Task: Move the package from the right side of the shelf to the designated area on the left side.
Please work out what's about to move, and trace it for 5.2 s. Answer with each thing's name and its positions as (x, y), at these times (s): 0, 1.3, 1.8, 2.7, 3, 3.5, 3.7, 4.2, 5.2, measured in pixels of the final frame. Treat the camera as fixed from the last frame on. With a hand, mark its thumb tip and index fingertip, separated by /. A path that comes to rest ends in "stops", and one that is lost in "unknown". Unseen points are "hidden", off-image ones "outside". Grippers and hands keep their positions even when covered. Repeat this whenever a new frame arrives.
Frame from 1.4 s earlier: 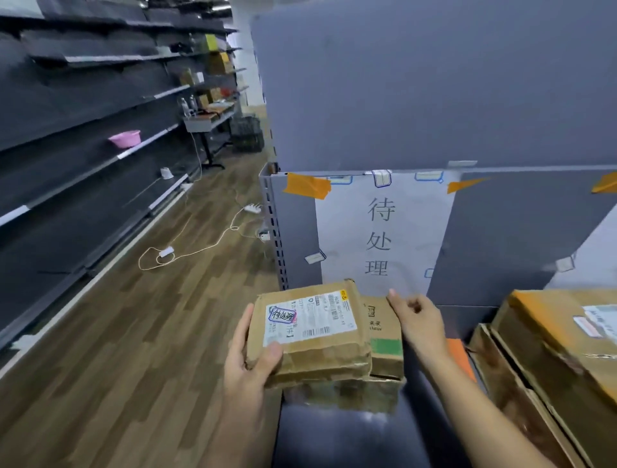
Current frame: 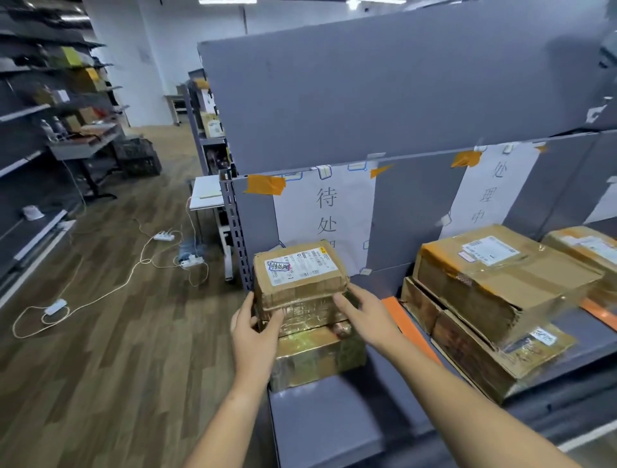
left hand: (278, 312)/(254, 291) outside outside outside outside outside outside outside outside
right hand: (334, 294)/(334, 281) outside outside outside unknown

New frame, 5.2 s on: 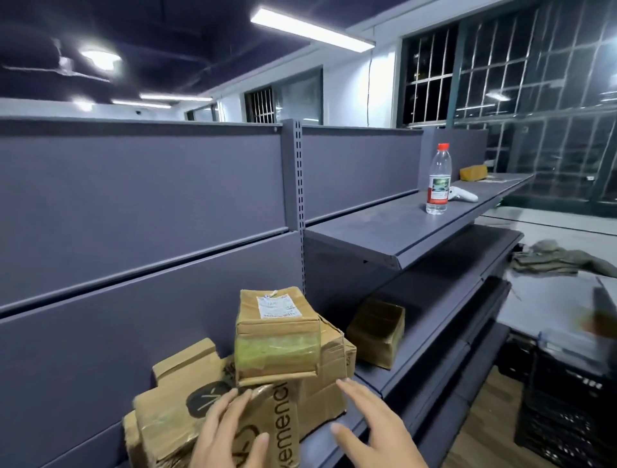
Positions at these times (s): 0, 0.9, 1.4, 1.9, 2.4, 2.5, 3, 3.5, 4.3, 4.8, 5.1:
cardboard box with yellow-green taped sides: (278, 335) (278, 335) (272, 328) (271, 333) (280, 336) (280, 335) (289, 332) (296, 342) (267, 368) (238, 400) (246, 400)

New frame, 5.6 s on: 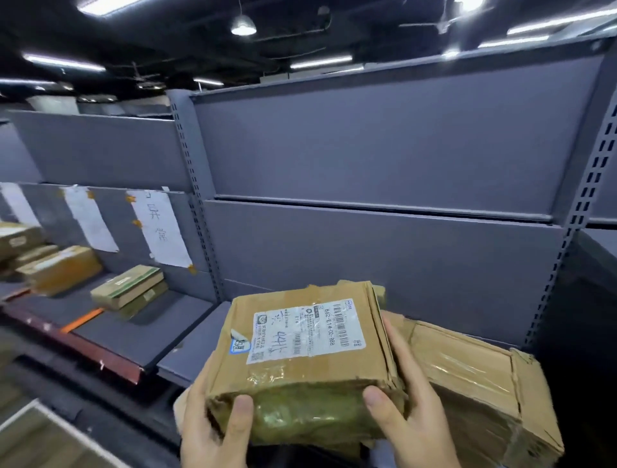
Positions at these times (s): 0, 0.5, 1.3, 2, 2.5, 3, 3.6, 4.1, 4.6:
cardboard box with yellow-green taped sides: (304, 362) (144, 433) outside outside outside outside outside outside outside
left hand: (257, 407)/(239, 342) outside/(53, 450) outside outside unknown
right hand: (361, 397)/(384, 315) (211, 451)/(240, 347) outside outside outside outside outside outside outside

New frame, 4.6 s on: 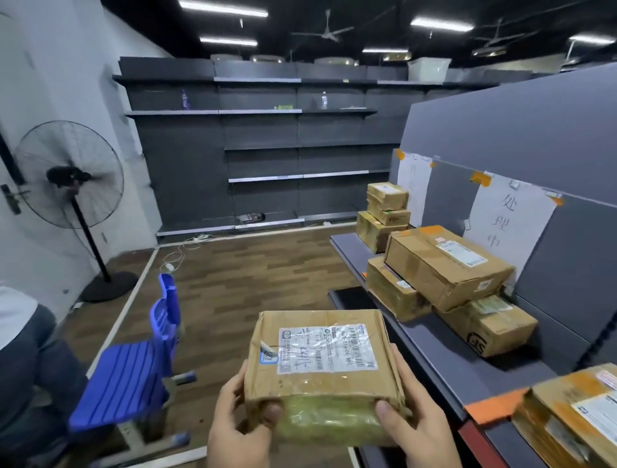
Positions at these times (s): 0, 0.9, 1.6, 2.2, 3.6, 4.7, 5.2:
cardboard box with yellow-green taped sides: (324, 373) (272, 247) (320, 210) (332, 206) (345, 224) stops
left hand: (289, 410)/(264, 363) (248, 259)/(244, 246) (300, 219)/(300, 211) (317, 214)/(320, 206) (332, 225)/(342, 226) (336, 226)/(341, 225) (325, 229)/(333, 222)
right hand: (375, 423)/(387, 344) (290, 271)/(310, 247) (328, 221)/(347, 208) (335, 213)/(358, 211) (341, 227)/(359, 230) (344, 231)/(361, 236) (332, 223)/(351, 234)

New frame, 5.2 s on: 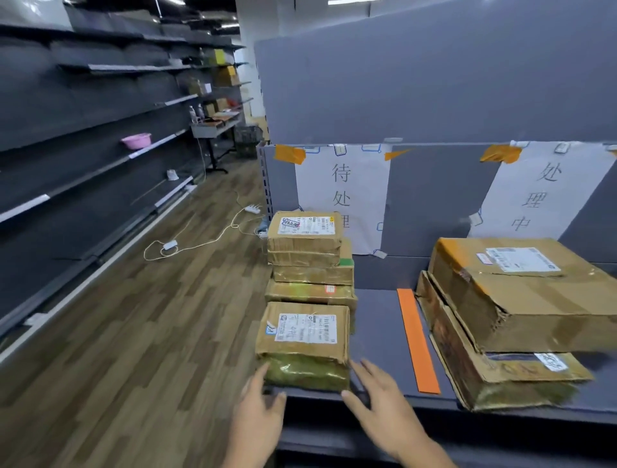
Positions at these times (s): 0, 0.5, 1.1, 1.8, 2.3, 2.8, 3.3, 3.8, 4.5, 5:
left hand: (281, 398)/(269, 364) (445, 410)/(429, 364) outside outside outside outside outside unknown
right hand: (344, 387)/(351, 354) (504, 442)/(487, 382) outside outside unknown

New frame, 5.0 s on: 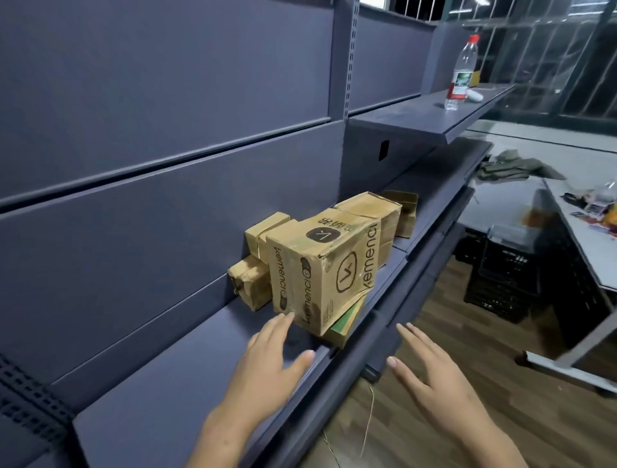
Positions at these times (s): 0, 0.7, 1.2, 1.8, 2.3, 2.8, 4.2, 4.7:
Kemenci printed cardboard box: (324, 270) (329, 269) (321, 269) (330, 277) (340, 313) (348, 310) outside hidden
left hand: (309, 347)/(291, 307) (319, 241)/(306, 244) (321, 274)/(320, 265) (349, 320)/(310, 290) (373, 339)/(321, 328) (382, 346)/(342, 332) unknown
right hand: (392, 356)/(395, 319) (387, 236)/(387, 214) (385, 216)/(367, 223) (398, 258)/(388, 248) (401, 307)/(388, 274) (413, 305)/(395, 278) outside unknown

